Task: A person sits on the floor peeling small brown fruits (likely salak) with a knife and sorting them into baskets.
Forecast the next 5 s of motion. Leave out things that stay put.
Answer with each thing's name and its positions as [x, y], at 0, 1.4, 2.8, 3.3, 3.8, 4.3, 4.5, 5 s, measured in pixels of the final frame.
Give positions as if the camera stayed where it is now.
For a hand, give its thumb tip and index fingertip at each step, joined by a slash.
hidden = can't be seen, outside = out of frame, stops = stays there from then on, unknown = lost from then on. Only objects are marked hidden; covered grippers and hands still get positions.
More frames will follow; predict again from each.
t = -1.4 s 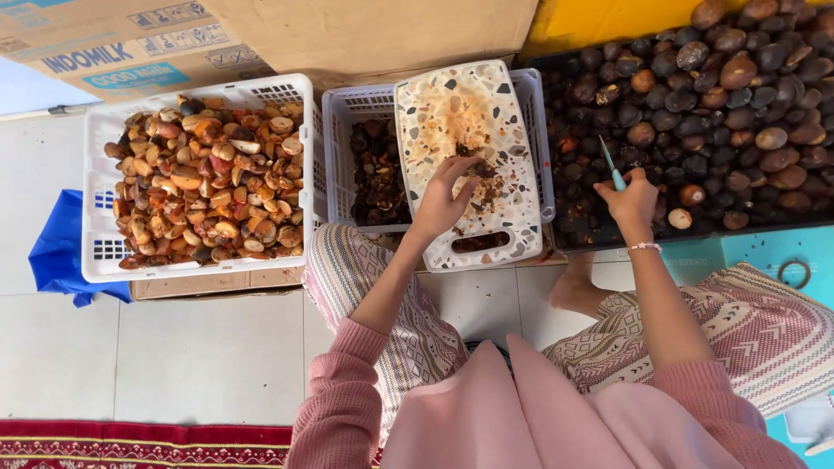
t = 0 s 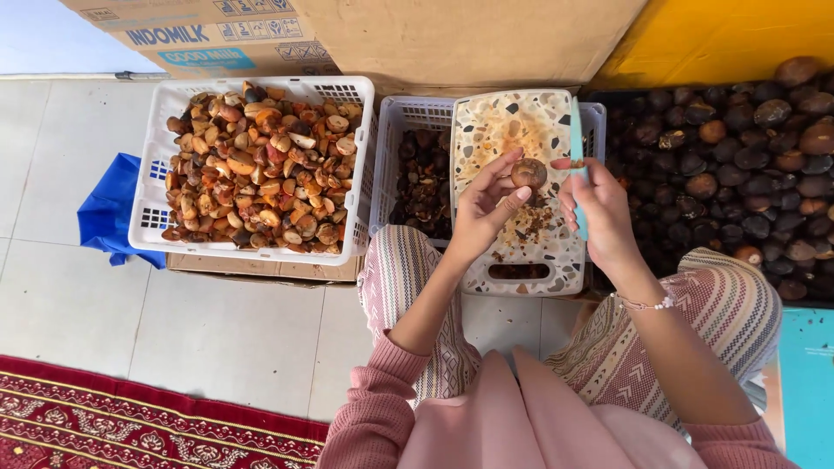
teal paring knife: [579, 169] [538, 196] [539, 192] [539, 184] [534, 192] [538, 191] [547, 175] [549, 169]
left hand: [533, 191]/[521, 150] [525, 178]/[522, 144] [516, 176]/[522, 144] [507, 174]/[509, 141] [514, 180]/[514, 146] [522, 176]/[516, 144] [523, 181]/[517, 150] [530, 177]/[522, 146]
right hand: [576, 172]/[557, 167] [538, 212]/[544, 157] [538, 204]/[542, 154] [539, 197]/[533, 156] [527, 205]/[534, 150] [533, 203]/[543, 149] [542, 187]/[543, 148] [545, 188]/[544, 149]

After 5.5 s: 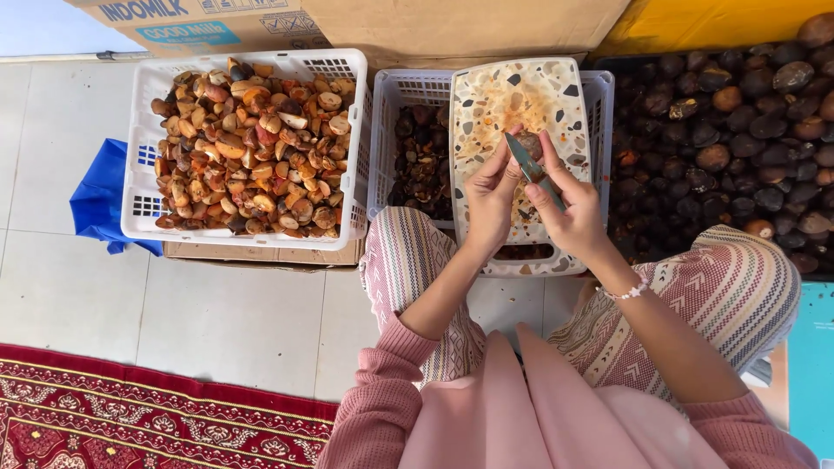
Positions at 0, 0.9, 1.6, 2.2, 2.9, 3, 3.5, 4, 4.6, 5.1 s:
teal paring knife: [534, 172] [536, 175] [537, 172] [546, 159] [530, 180] [544, 162] [531, 180] [533, 179] [534, 181] [537, 173]
left hand: [518, 159]/[511, 129] [521, 164]/[527, 141] [514, 163]/[509, 123] [515, 162]/[517, 125] [515, 164]/[512, 135] [525, 167]/[516, 135] [517, 163]/[510, 142] [519, 167]/[509, 147] [521, 170]/[510, 152] [519, 166]/[509, 143]
right hand: [530, 183]/[539, 128] [531, 189]/[536, 135] [539, 188]/[540, 135] [546, 176]/[541, 139] [525, 190]/[537, 130] [543, 176]/[543, 134] [528, 192]/[537, 134] [530, 191]/[539, 138] [532, 195]/[541, 139] [539, 192]/[540, 143]

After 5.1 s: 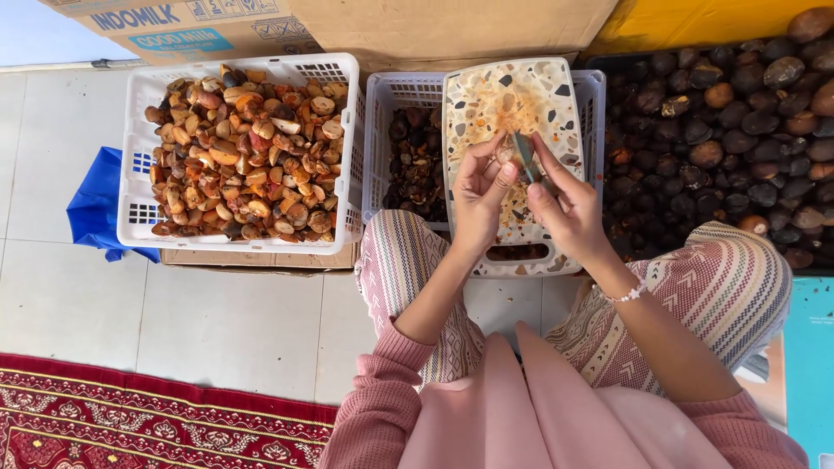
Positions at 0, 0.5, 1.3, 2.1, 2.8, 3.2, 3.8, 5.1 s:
left hand: [514, 164]/[504, 140] [513, 164]/[507, 132] [511, 164]/[503, 132] [507, 163]/[501, 131] [506, 169]/[503, 142] stops
right hand: [535, 190]/[534, 141] [515, 187]/[535, 125] [522, 190]/[531, 131] [521, 191]/[527, 130] [518, 193]/[518, 140] [530, 174]/[522, 138] [515, 192]/[515, 135] [522, 194]/[520, 141]

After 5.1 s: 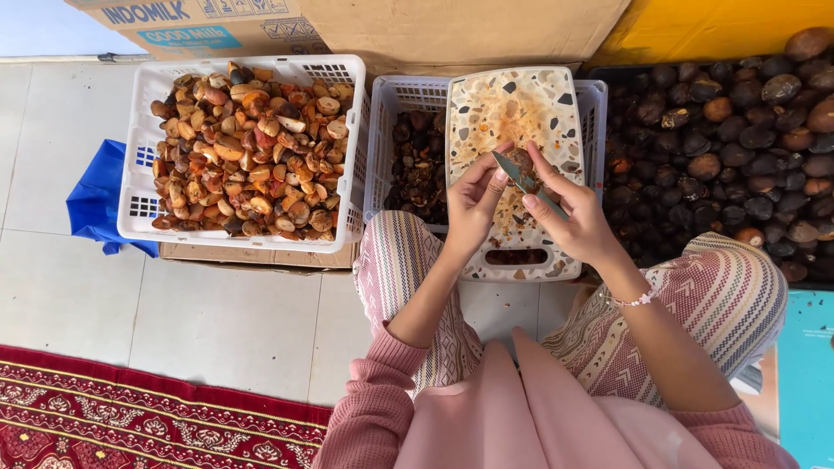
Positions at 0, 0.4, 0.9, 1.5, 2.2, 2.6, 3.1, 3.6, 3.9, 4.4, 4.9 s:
teal paring knife: [529, 184] [524, 181] [532, 184] [523, 177] [531, 176] [528, 188] [537, 167] [534, 186] [538, 167] [531, 167] [527, 183]
right hand: [526, 198]/[525, 146] [521, 195]/[522, 148] [531, 198]/[528, 140] [525, 191]/[515, 155] [532, 194]/[535, 139] [527, 199]/[526, 144] [538, 182]/[532, 152] [525, 197]/[522, 151] [541, 176]/[531, 153] [535, 189]/[532, 150] [526, 194]/[534, 142]

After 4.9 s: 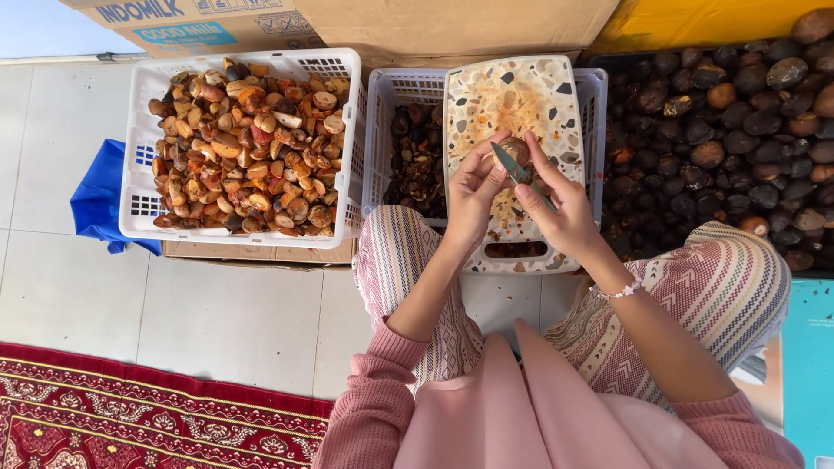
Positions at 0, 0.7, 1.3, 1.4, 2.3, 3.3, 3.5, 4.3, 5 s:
teal paring knife: [521, 176] [513, 179] [523, 163] [517, 176] [531, 160] [520, 185] [518, 182] [517, 177] [520, 167]
left hand: [505, 162]/[505, 132] [496, 162]/[497, 135] [495, 159]/[495, 134] [495, 159]/[493, 132] [508, 168]/[501, 142] [502, 171]/[496, 144] [498, 168]/[496, 149] [501, 164]/[499, 144] [500, 166]/[493, 141]
right hand: [521, 187]/[528, 135] [509, 185]/[517, 134] [524, 180]/[522, 140] [516, 187]/[519, 136] [533, 176]/[529, 141] [519, 197]/[514, 136] [517, 192]/[515, 141] [517, 190]/[516, 138] [521, 177]/[517, 141]

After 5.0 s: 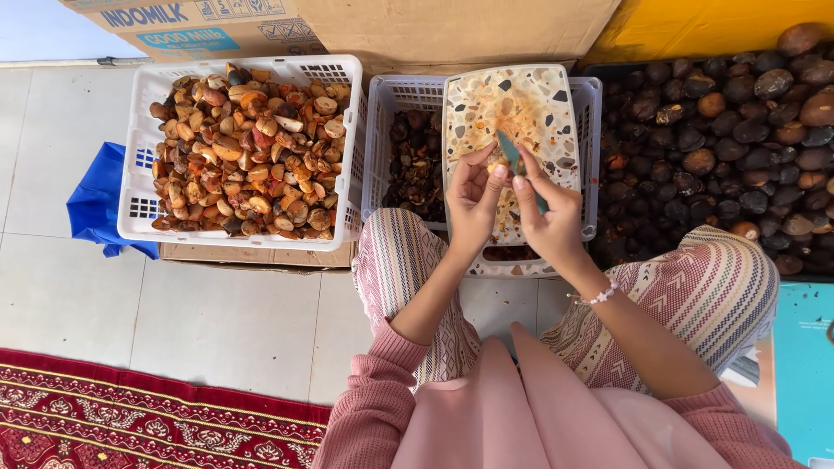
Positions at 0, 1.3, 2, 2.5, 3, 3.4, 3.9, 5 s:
teal paring knife: [520, 169] [529, 170] [511, 180] [527, 180] [516, 183] [522, 180] [529, 169] [528, 190]
left hand: [500, 169]/[493, 144] [500, 169]/[507, 139] [492, 171]/[497, 143] [490, 165]/[500, 136] [488, 165]/[505, 141] [479, 161]/[500, 138] [494, 163]/[511, 135] [506, 175]/[506, 146]
right hand: [521, 179]/[517, 144] [533, 179]/[521, 146] [515, 189]/[510, 150] [529, 198]/[526, 147] [512, 192]/[518, 143] [522, 192]/[518, 145] [532, 178]/[520, 146] [518, 199]/[525, 131]

